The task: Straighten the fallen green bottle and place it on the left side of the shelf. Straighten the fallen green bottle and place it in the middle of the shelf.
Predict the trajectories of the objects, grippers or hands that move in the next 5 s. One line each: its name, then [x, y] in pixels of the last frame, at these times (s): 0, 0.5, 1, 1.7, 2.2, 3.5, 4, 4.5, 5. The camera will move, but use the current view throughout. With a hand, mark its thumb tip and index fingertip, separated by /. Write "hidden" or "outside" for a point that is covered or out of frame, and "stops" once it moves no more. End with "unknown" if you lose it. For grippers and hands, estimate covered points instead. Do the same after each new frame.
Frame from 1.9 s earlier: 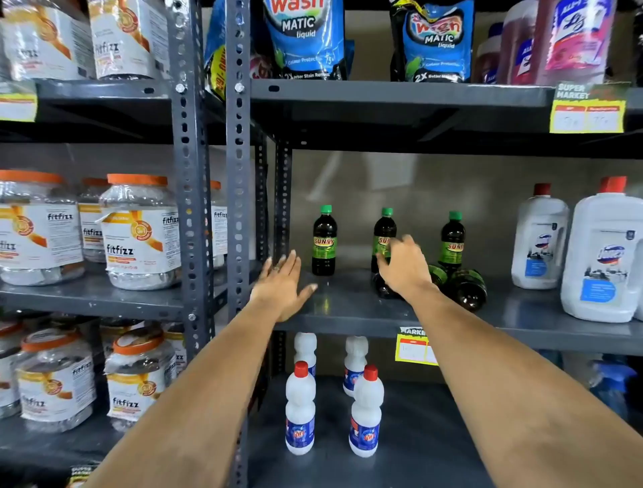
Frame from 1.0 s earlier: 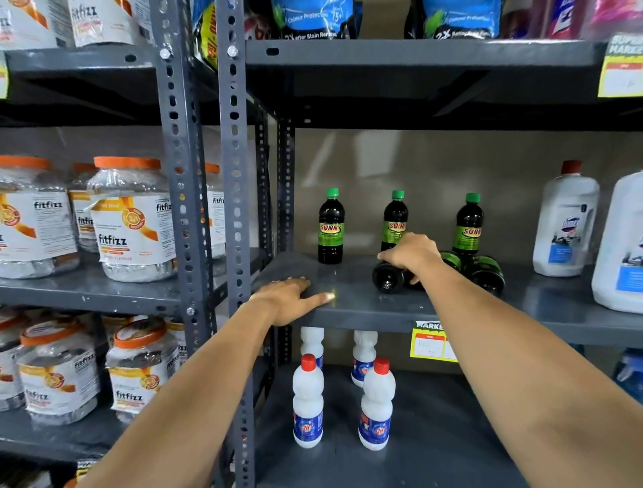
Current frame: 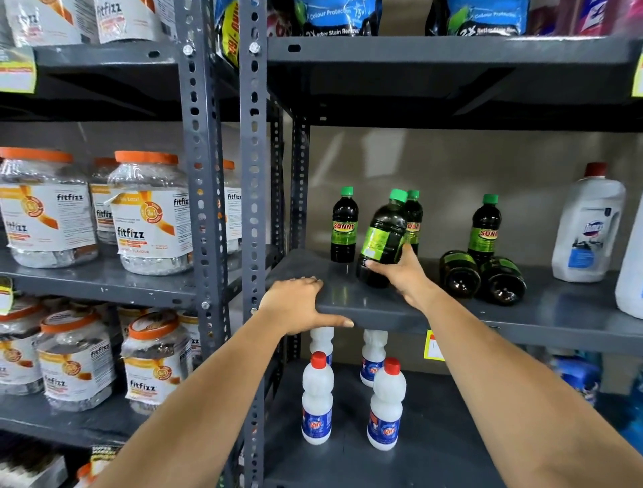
dark Sunny bottle with green cap and label: [383, 240] [359, 244] [355, 242] [350, 241] stops
dark Sunny bottle with green cap and label: [459, 273] [459, 273] [459, 273] [459, 273] [459, 273] [459, 273] [476, 278] [466, 272] [445, 246]
left hand: [349, 324]/[319, 280] [349, 323]/[314, 281] [350, 321]/[315, 280] [349, 321]/[316, 281] [349, 320]/[316, 280] [365, 333]/[346, 285] [414, 339]/[391, 288] stops
right hand: [364, 267]/[384, 248] [357, 278]/[359, 252] [350, 278]/[360, 252] [338, 277]/[356, 248] [347, 277]/[359, 250] [389, 255]/[393, 243] [463, 260]/[490, 255] [444, 255]/[452, 269] [423, 273]/[446, 248]

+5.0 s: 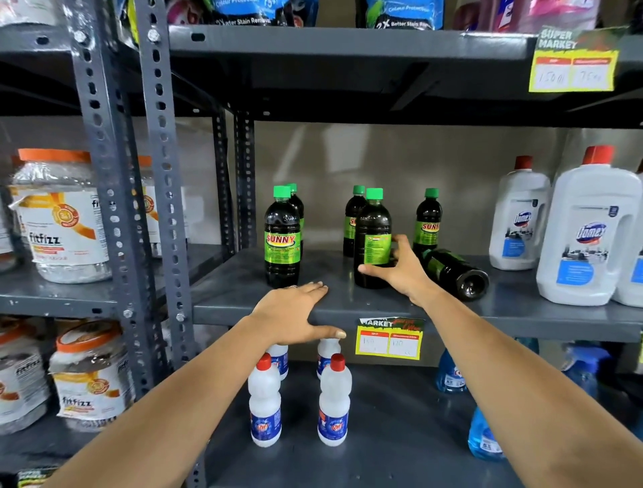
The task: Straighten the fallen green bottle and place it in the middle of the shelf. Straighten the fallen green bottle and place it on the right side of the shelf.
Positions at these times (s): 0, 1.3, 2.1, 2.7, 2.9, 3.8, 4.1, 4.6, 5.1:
dark Sunny bottle with green cap and label: [455, 274] [455, 274] [455, 274] [464, 273] [463, 274] [458, 245] [457, 245] [450, 244] [450, 244]
left hand: [342, 333]/[328, 281] [342, 331]/[324, 277] [340, 312]/[324, 280] [441, 319]/[398, 303] [436, 320]/[402, 289] [433, 317]/[406, 286] [433, 317]/[406, 286] [434, 317]/[405, 286] [439, 322]/[406, 287]
right hand: [357, 269]/[383, 242] [360, 276]/[370, 250] [358, 276]/[372, 251] [441, 262]/[461, 263] [437, 266]/[454, 273] [440, 272]/[449, 253] [447, 278]/[449, 254] [439, 276]/[457, 251] [437, 274]/[452, 252]

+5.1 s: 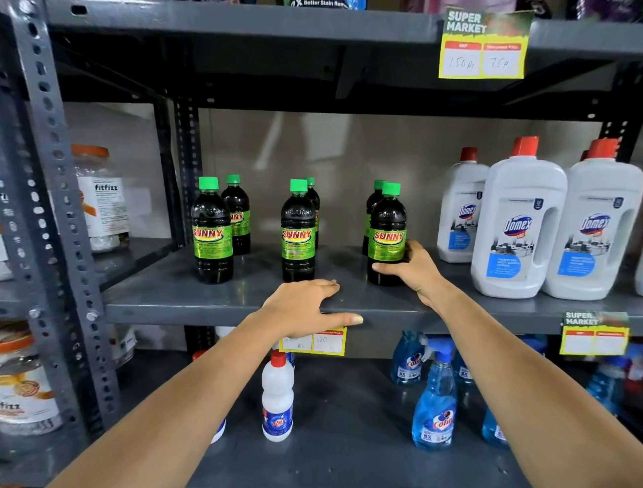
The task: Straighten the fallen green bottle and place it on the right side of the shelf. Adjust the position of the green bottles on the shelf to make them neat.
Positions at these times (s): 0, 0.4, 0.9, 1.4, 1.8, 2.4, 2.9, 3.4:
left hand: [359, 318]/[339, 282] [339, 276]/[334, 296] [313, 275]/[298, 254] [316, 273]/[303, 252] [310, 275]/[294, 259] [229, 269]/[203, 249] [229, 268]/[216, 253] [214, 284]/[194, 278]
right hand: [372, 268]/[392, 245] [370, 267]/[389, 246] [370, 269]/[388, 246] [370, 268]/[390, 244] [370, 268]/[397, 245] [283, 290]/[289, 284] [285, 288]/[289, 283] [282, 258]/[284, 248]

